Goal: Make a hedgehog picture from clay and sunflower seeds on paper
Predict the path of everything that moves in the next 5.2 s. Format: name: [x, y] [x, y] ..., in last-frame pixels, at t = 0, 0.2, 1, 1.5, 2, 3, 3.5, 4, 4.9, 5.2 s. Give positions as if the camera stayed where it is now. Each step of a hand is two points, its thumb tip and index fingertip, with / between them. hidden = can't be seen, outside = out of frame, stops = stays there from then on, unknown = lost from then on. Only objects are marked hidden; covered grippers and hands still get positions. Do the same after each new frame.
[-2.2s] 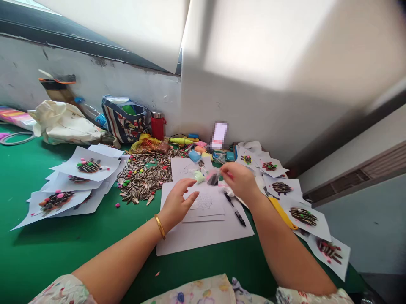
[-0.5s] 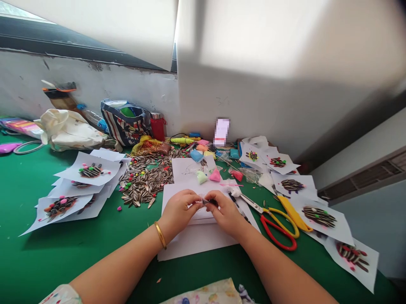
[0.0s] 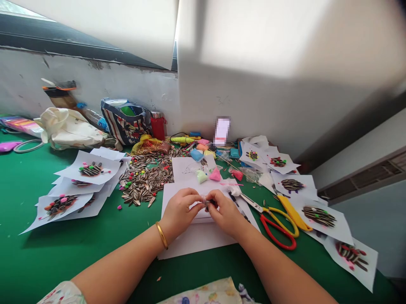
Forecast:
black clay in plastic bag: [209, 204] [211, 205] [227, 187] [224, 192] hidden hidden hidden hidden hidden hidden
left hand: [203, 203]/[205, 202] [202, 204]/[205, 205] [199, 194]/[195, 193] [193, 187]/[194, 192] [192, 185]/[190, 197] [192, 195]/[196, 195] [190, 200]/[193, 188] [190, 201]/[192, 186] stops
right hand: [210, 205]/[206, 201] [210, 206]/[206, 203] [225, 188]/[222, 181] [223, 192]/[216, 187] [218, 196]/[211, 192] [210, 202]/[203, 198] [201, 203]/[195, 196] [199, 201]/[194, 193] [196, 203]/[190, 196] [195, 203]/[190, 197]

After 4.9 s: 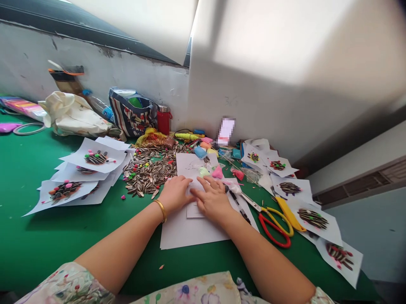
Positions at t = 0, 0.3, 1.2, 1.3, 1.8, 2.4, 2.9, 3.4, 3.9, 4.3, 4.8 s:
tiny black clay ball: hidden hidden [195, 192] [195, 192] hidden hidden hidden [200, 201] stops
right hand: [199, 198]/[193, 191] [198, 198]/[193, 192] [203, 195]/[198, 192] [204, 194]/[199, 190] [197, 192]/[196, 193] [204, 197]/[202, 198] [202, 199]/[201, 200] [204, 200]/[201, 200] [217, 185]/[215, 182] [228, 167]/[219, 158] [229, 165]/[225, 156]

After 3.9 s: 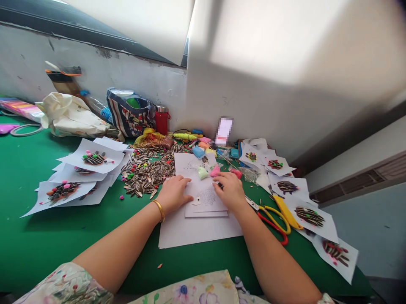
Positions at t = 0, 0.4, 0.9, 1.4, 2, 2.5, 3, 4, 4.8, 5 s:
bright green clay in plastic bag: [224, 154] [222, 154] [223, 161] [209, 186] [208, 191] [208, 196] [211, 195] [211, 187] [214, 175] [215, 174]
left hand: [192, 198]/[191, 181] [191, 197]/[191, 181] [192, 193]/[191, 181] [200, 188]/[200, 187] [197, 191]/[203, 190] [201, 195]/[203, 195] [200, 192]/[201, 195] [197, 183]/[199, 182] [197, 179]/[199, 180] [196, 179]/[195, 184]
right hand: [214, 184]/[213, 181] [226, 166]/[217, 158] [227, 164]/[223, 155] [207, 193]/[204, 183] [210, 193]/[204, 191] [207, 198]/[205, 198] [209, 196]/[207, 195] [211, 192]/[207, 184] [217, 184]/[215, 171] [218, 184]/[217, 169]

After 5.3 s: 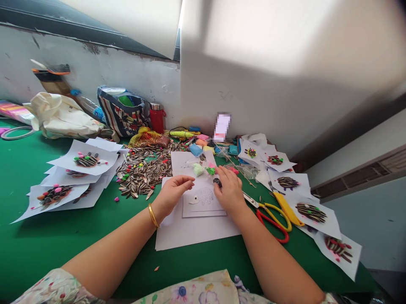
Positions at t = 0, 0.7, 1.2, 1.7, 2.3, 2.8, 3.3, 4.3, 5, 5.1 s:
left hand: [194, 182]/[195, 180] [187, 191]/[194, 185] [189, 194]/[190, 192] [183, 193]/[189, 187] [182, 187]/[189, 187] stops
right hand: [218, 183]/[216, 169] [204, 194]/[197, 187] [199, 197]/[192, 191] [195, 201]/[189, 197] [195, 201]/[188, 197] [197, 201]/[188, 197] [198, 203]/[187, 202] [200, 203]/[189, 200] [200, 206]/[188, 203] [204, 200]/[192, 195]

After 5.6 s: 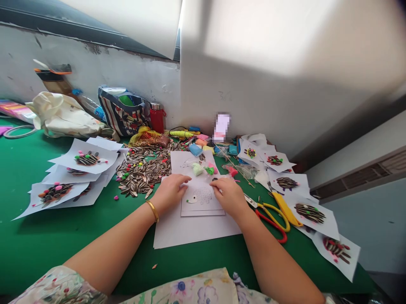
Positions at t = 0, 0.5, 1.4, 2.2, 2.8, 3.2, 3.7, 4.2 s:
gray-brown clay in plastic bag: hidden hidden hidden hidden hidden [225, 154] [228, 146] [199, 183]
left hand: [186, 186]/[191, 180] [187, 188]/[195, 186] [187, 189]/[197, 187] [190, 191]/[198, 187] [190, 191]/[197, 189] [190, 191]/[196, 190] [191, 192]/[197, 190] [195, 187]/[195, 184]
right hand: [215, 186]/[209, 185] [203, 201]/[193, 200] [211, 195]/[203, 189] [217, 184]/[212, 184] [236, 154]/[233, 154] [224, 157]/[226, 157] [237, 148]/[233, 149] [204, 187]/[203, 183]

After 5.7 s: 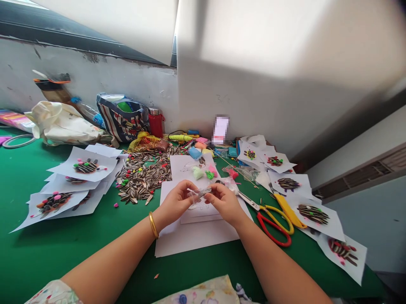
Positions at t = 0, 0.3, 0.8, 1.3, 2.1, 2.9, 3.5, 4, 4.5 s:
gray-brown clay in plastic bag: [202, 193] [202, 193] [202, 193] [200, 197] [196, 208] [196, 206] stops
left hand: [200, 196]/[197, 192] [193, 198]/[204, 191] [200, 196]/[198, 192] [198, 193]/[199, 191] [198, 196]/[199, 201] [196, 193]/[195, 198] [196, 193]/[196, 198] [193, 189]/[193, 195] [193, 189]/[193, 194]
right hand: [205, 194]/[206, 191] [205, 195]/[207, 189] [204, 197]/[206, 201] [202, 200]/[207, 205] [197, 202]/[200, 207] [198, 203]/[204, 207] [201, 199]/[206, 204] [197, 205]/[202, 209] [202, 197]/[204, 202]

